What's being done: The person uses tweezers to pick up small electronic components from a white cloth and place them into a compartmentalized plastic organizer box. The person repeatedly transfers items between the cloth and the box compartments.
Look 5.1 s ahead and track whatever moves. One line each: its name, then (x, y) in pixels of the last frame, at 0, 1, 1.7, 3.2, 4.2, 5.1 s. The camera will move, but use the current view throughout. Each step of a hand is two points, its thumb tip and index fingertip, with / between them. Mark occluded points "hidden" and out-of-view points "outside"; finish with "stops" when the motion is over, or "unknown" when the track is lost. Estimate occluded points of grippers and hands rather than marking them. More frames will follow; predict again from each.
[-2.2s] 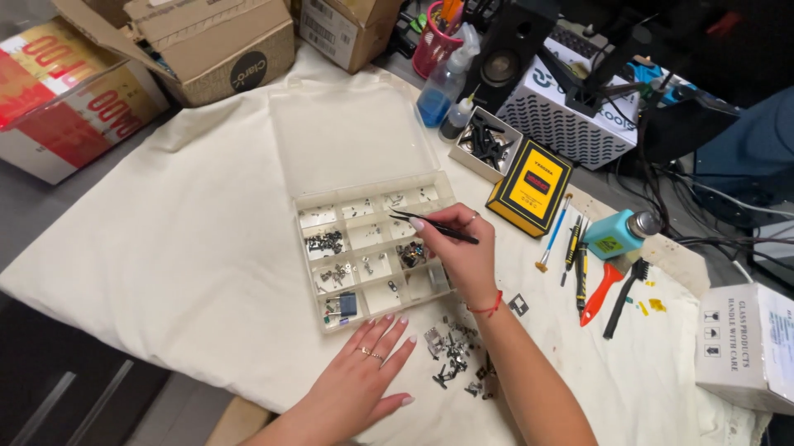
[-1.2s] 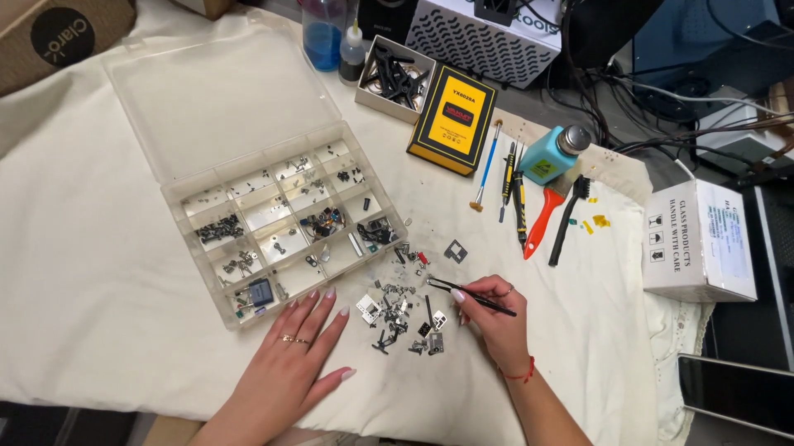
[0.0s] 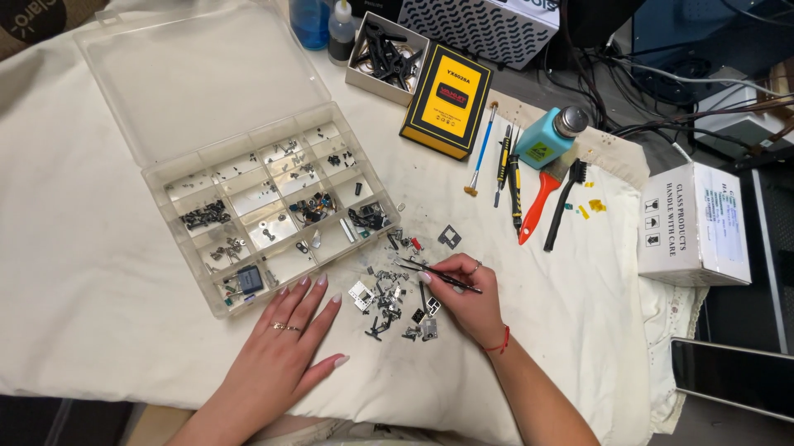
black curved tweezers: (440, 275) (436, 277) (436, 277) (364, 256) (230, 179) (409, 238)
right hand: (425, 277)/(431, 272) (420, 277)/(425, 276) (421, 278)/(426, 276) (341, 257)/(351, 257) (204, 179)/(218, 182) (391, 236)/(401, 235)

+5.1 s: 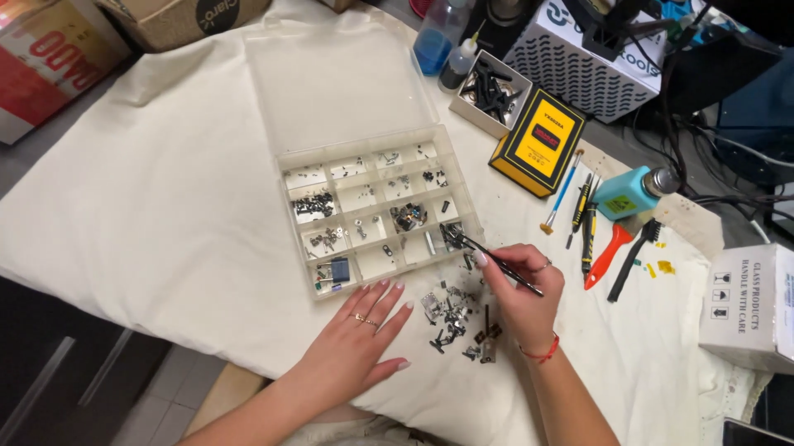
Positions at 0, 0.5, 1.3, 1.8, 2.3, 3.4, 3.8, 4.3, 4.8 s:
black curved tweezers: (499, 263) (519, 307) (508, 300) (508, 299) (508, 300) (416, 167) (395, 165) (409, 169) (533, 257)
right hand: (482, 258)/(491, 258) (505, 303)/(512, 303) (494, 297)/(501, 296) (495, 294)/(500, 294) (494, 296)/(500, 297) (397, 162)/(403, 165) (377, 162)/(383, 165) (389, 165)/(396, 169) (517, 246)/(529, 248)

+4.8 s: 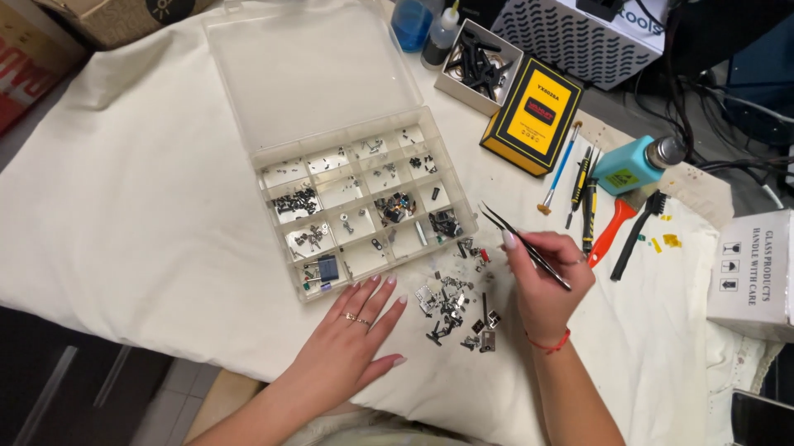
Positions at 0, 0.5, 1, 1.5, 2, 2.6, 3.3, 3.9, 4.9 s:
black curved tweezers: (527, 248) (542, 303) (524, 296) (537, 291) (534, 298) (522, 307) (538, 302) (533, 285) (435, 122)
small silver metal bracket: hidden hidden hidden (493, 271) (493, 271) (497, 271) (487, 274) (481, 269) (381, 132)
left hand: (404, 359)/(405, 303) (408, 356)/(408, 299) (417, 351)/(407, 289) (417, 353)/(410, 289) (412, 354)/(409, 290) (413, 353)/(409, 290) (413, 353)/(408, 291) (411, 354)/(407, 293) (401, 363)/(402, 306)
right hand: (510, 237)/(523, 239) (527, 295)/(536, 298) (507, 291)/(518, 294) (524, 284)/(530, 288) (521, 292)/(526, 296) (508, 292)/(512, 303) (524, 298)/(532, 302) (524, 283)/(530, 284) (420, 129)/(425, 120)

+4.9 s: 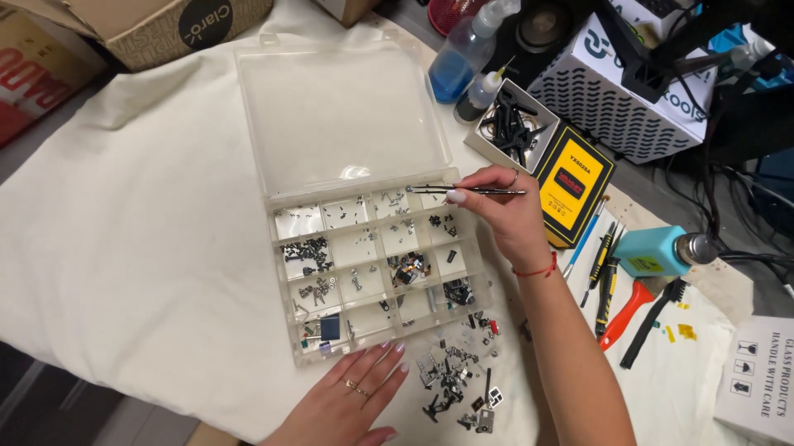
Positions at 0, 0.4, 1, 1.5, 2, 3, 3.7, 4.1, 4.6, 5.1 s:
black curved tweezers: (469, 191) (456, 186) (451, 194) (409, 269) (412, 277) (565, 408) (549, 396) (535, 386) (519, 385) (517, 387)
small silver metal bracket: (409, 190) (401, 188) (395, 197) (370, 272) hidden hidden hidden hidden hidden hidden
left hand: (396, 432)/(404, 370) (400, 428)/(406, 372) (395, 410)/(408, 373) (391, 406)/(409, 373) (397, 417)/(409, 372) (406, 425)/(414, 365) stops
right hand: (452, 196)/(458, 187) (436, 191)/(443, 185) (431, 199)/(437, 190) (383, 282)/(390, 279) (387, 289)/(396, 278) (553, 405)/(556, 399) (527, 394)/(535, 384) (511, 385)/(520, 377) (496, 380)/(502, 376) (496, 381)/(501, 377)

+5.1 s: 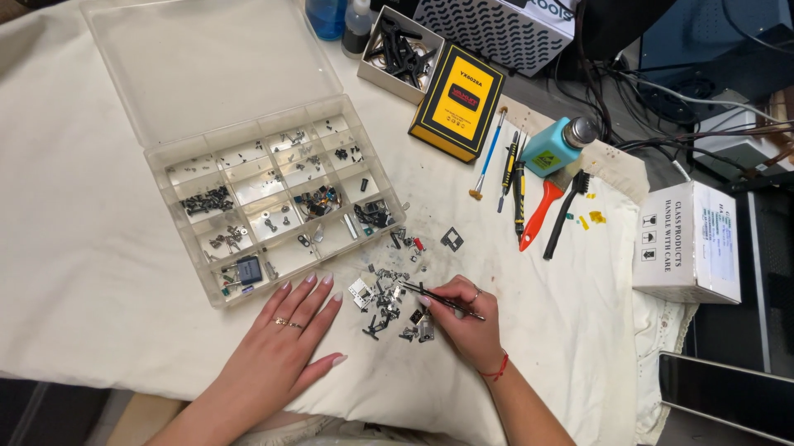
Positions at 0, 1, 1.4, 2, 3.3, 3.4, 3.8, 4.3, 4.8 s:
black curved tweezers: (444, 301) (445, 268) (313, 155) (277, 135) (476, 291) (472, 289) (455, 287) (430, 270) (419, 276)
right hand: (424, 301)/(428, 296) (414, 266)/(422, 257) (284, 159)/(292, 158) (255, 148)/(266, 150) (459, 294)/(466, 284) (455, 293)/(464, 281) (435, 288)/(442, 279) (412, 268)/(418, 262) (405, 274)/(412, 268)

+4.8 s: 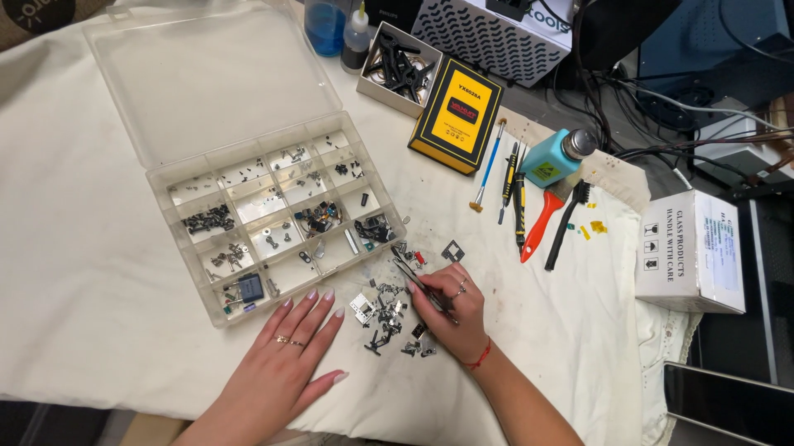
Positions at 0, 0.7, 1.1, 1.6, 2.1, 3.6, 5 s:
black curved tweezers: (424, 289) (424, 295) (433, 297) (450, 286) (391, 178) (363, 138) (472, 287)
right hand: (410, 287)/(417, 281) (407, 286)/(413, 286) (413, 290)/(418, 290) (423, 281)/(429, 278) (359, 175)/(366, 169) (336, 143)/(341, 131) (454, 276)/(454, 278)

